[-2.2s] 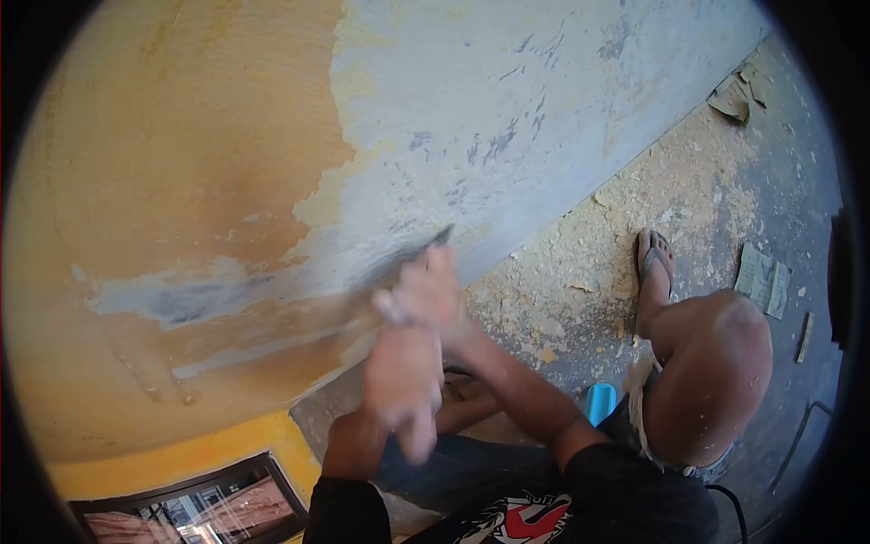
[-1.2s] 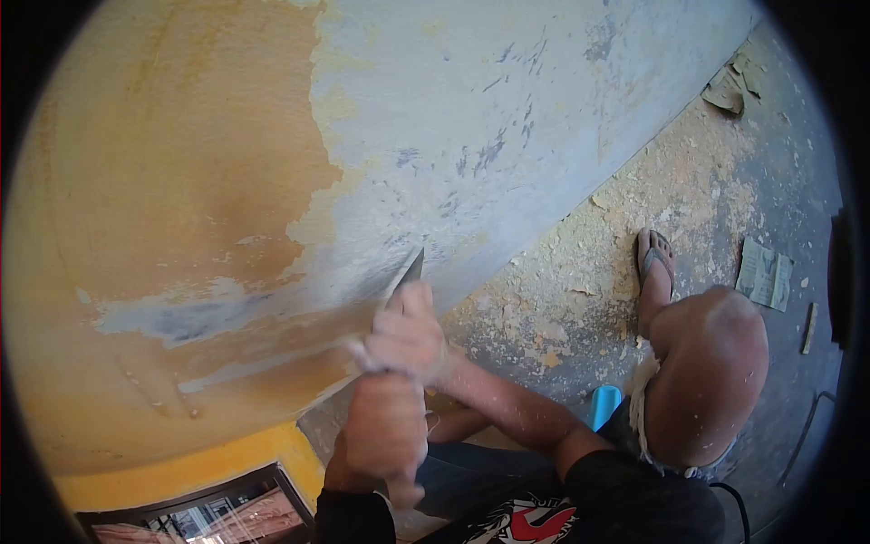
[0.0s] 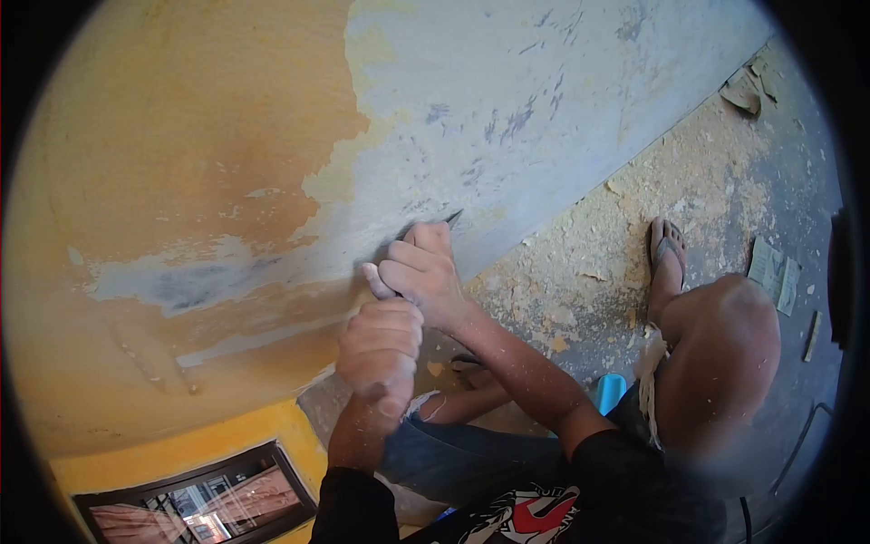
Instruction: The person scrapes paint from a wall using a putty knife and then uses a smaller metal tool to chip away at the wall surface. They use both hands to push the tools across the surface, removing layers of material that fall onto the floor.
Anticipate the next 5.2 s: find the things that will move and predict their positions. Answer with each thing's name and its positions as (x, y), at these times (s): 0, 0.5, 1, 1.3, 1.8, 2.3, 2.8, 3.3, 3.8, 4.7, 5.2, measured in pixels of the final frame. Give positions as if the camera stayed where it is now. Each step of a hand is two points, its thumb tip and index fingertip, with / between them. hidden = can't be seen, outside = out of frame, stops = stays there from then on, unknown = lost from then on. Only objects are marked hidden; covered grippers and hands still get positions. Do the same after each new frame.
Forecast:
metal putty knife: (450, 222) (442, 219) (459, 213) (455, 217) (448, 234) (452, 228) (459, 226) (459, 237) (466, 235) (479, 229) (493, 221)
left hand: (410, 372)/(402, 371) (425, 439)/(411, 401) (453, 421)/(431, 389) (437, 428)/(426, 392) (463, 415)/(426, 403) (459, 426)/(436, 385) (436, 404)/(418, 372) (477, 420)/(445, 388) (469, 411)/(444, 379) (458, 376)/(436, 359) (482, 373)/(455, 354)
right hand: (366, 293)/(392, 303) (375, 287)/(385, 285) (387, 276)/(428, 293) (384, 279)/(420, 299) (390, 270)/(412, 285) (384, 283)/(421, 302) (387, 276)/(421, 296) (402, 283)/(434, 305) (404, 271)/(437, 294) (408, 279)/(432, 296) (427, 251)/(453, 272)

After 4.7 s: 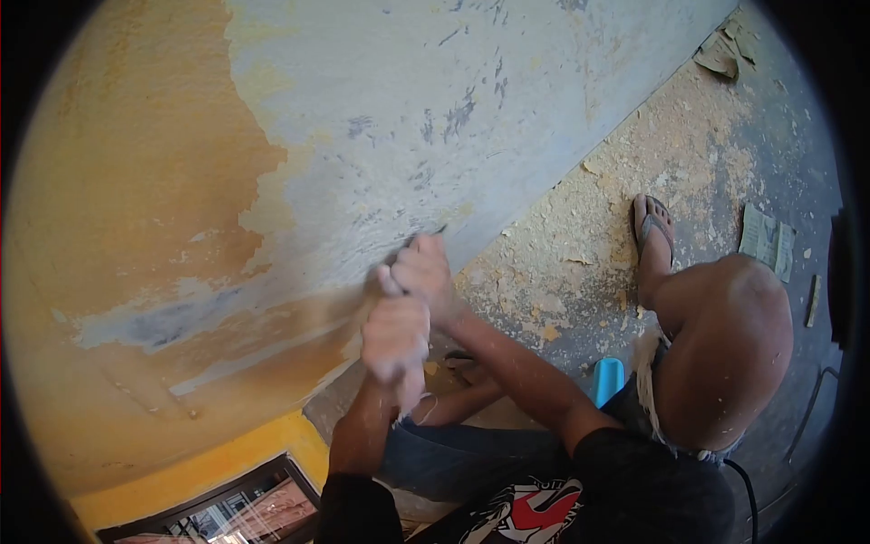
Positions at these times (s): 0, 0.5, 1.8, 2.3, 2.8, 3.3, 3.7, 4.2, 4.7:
metal putty knife: (438, 233) (453, 222) (457, 212) (469, 215) (471, 218) (476, 216) (469, 220) (481, 220) (489, 212)
left hand: (423, 388)/(406, 370) (450, 382)/(425, 364) (477, 385)/(446, 363) (457, 350)/(445, 345) (472, 333)/(448, 325) (487, 339)/(456, 327) (491, 345)/(457, 337) (513, 339)/(479, 333) (520, 322)/(493, 319)
right hand: (374, 290)/(401, 304) (391, 260)/(419, 278) (396, 269)/(428, 284) (401, 249)/(432, 267) (413, 251)/(441, 271) (414, 257)/(441, 272) (416, 261)/(441, 272) (432, 266)/(452, 272) (447, 254)/(471, 261)

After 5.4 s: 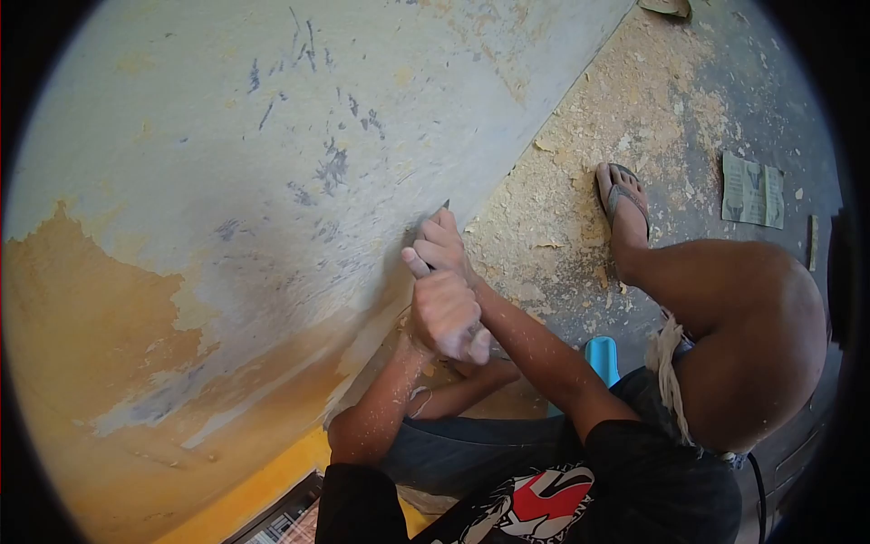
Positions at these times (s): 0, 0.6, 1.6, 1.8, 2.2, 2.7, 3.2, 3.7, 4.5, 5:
metal putty knife: (443, 207) (380, 206) (416, 175) (390, 177) (411, 176) (404, 183) (386, 156) (385, 169) (448, 148) (476, 147)
left hand: (492, 326)/(456, 326) (453, 412)/(421, 389) (430, 451)/(400, 380) (434, 471)/(399, 391) (386, 401)/(381, 359) (432, 441)/(411, 381) (445, 484)/(400, 425) (455, 534)/(404, 427) (492, 416)/(445, 343) (494, 297)/(457, 290)
right hand: (398, 254)/(424, 259) (331, 294)/(368, 299) (330, 245)/(370, 259) (309, 271)/(354, 282) (319, 242)/(356, 259) (323, 257)/(363, 277) (303, 223)/(353, 252) (294, 266)/(347, 285) (365, 192)/(410, 220) (393, 187)/(430, 209)

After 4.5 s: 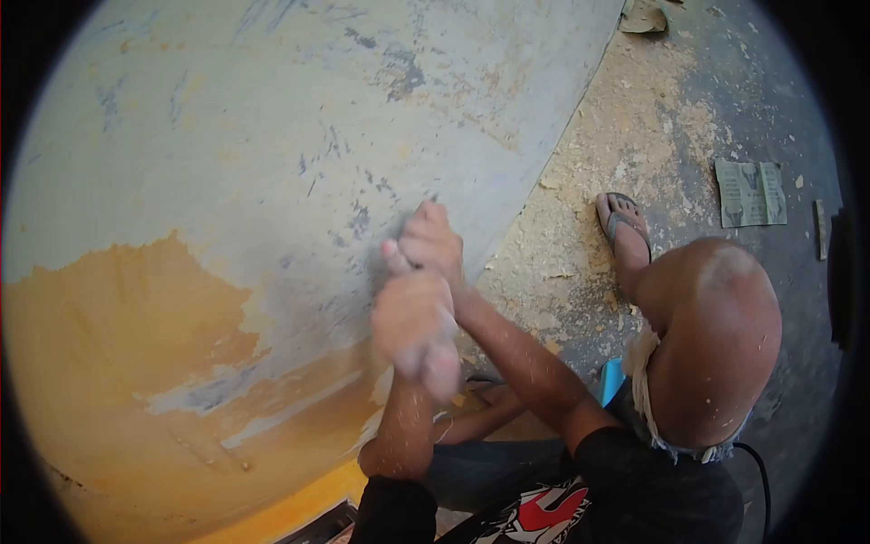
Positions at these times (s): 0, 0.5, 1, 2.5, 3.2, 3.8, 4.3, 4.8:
metal putty knife: (432, 203) (461, 198) (464, 215) (412, 261) (433, 260) (455, 248) (377, 305) (388, 299)
left hand: (444, 366)/(433, 337) (461, 300)/(449, 304) (505, 311)/(488, 314) (452, 377)/(441, 374) (443, 353)/(433, 352) (479, 333)/(462, 334) (406, 436)/(396, 414) (400, 421)/(393, 405)
right hand: (383, 236)/(417, 255) (407, 231)/(436, 247) (430, 258)/(451, 266) (379, 316)/(408, 320) (390, 294)/(413, 301) (421, 279)/(440, 285) (366, 368)/(375, 361) (356, 357)/(375, 353)

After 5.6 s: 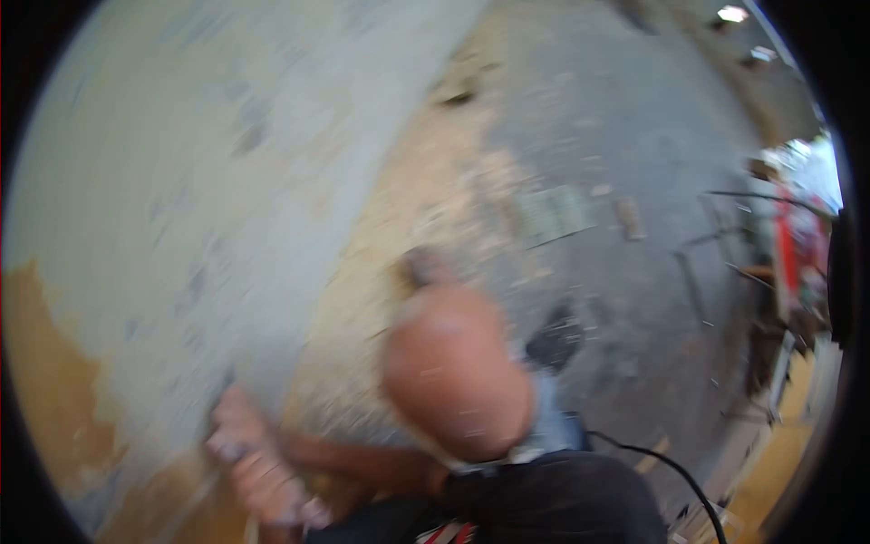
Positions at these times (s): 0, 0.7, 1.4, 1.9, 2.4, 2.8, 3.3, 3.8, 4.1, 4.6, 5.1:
metal putty knife: (228, 379) (236, 442) (251, 504) (218, 482) (217, 534) (223, 535) (217, 360) (225, 360) (233, 357) (228, 367) (231, 357)
left hand: (383, 471)/(366, 462) (412, 471)/(411, 467) (329, 527)/(317, 517) (289, 510)/(275, 498) outside/(199, 525) outside/(238, 535) (259, 485)/(250, 487) (305, 474)/(282, 484) (294, 465)/(276, 477) (312, 475)/(288, 478) (312, 472)/(289, 476)
right hand: (276, 408)/(267, 412) (229, 477)/(238, 461) (211, 504)/(230, 492) (221, 485)/(212, 472) (229, 543)/(217, 525) (206, 489)/(189, 467) (204, 438)/(224, 429) (232, 444)/(242, 427) (230, 434)/(241, 420) (233, 438)/(244, 423) (233, 430)/(246, 415)

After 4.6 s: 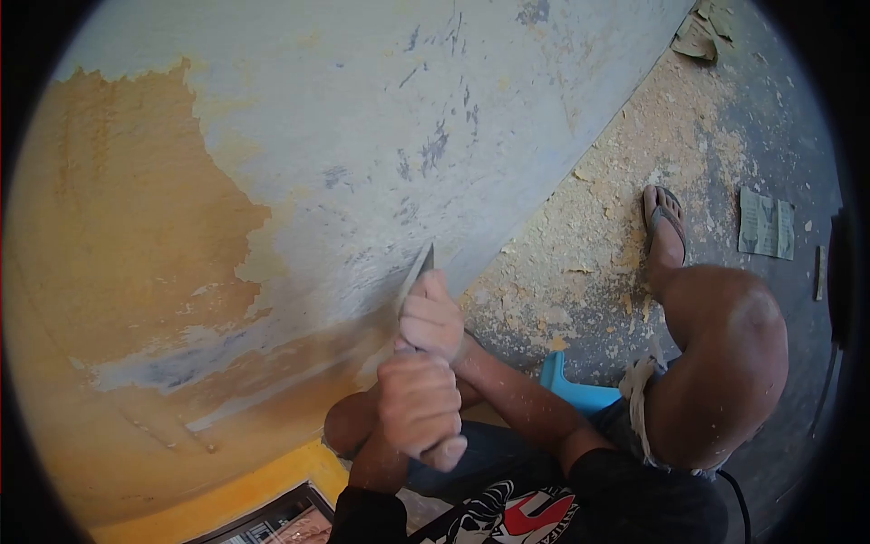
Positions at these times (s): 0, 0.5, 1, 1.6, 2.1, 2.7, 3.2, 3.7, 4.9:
metal putty knife: (423, 264) (428, 253) (439, 256) (427, 262) (435, 264) (464, 255) (469, 258) (474, 259) (434, 273)
left hand: (472, 415)/(439, 405) (473, 411)/(441, 402) (456, 373)/(437, 380) (452, 387)/(433, 381) (473, 382)/(448, 381) (493, 347)/(474, 354) (494, 345)/(476, 356) (508, 333)/(491, 344) (495, 379)/(470, 389)
right hand: (392, 338)/(414, 327) (395, 328)/(417, 318) (397, 324)/(418, 316) (393, 327)/(413, 319) (405, 324)/(425, 315) (421, 309)/(440, 304) (430, 309)/(446, 302) (443, 303)/(455, 297) (408, 334)/(422, 324)

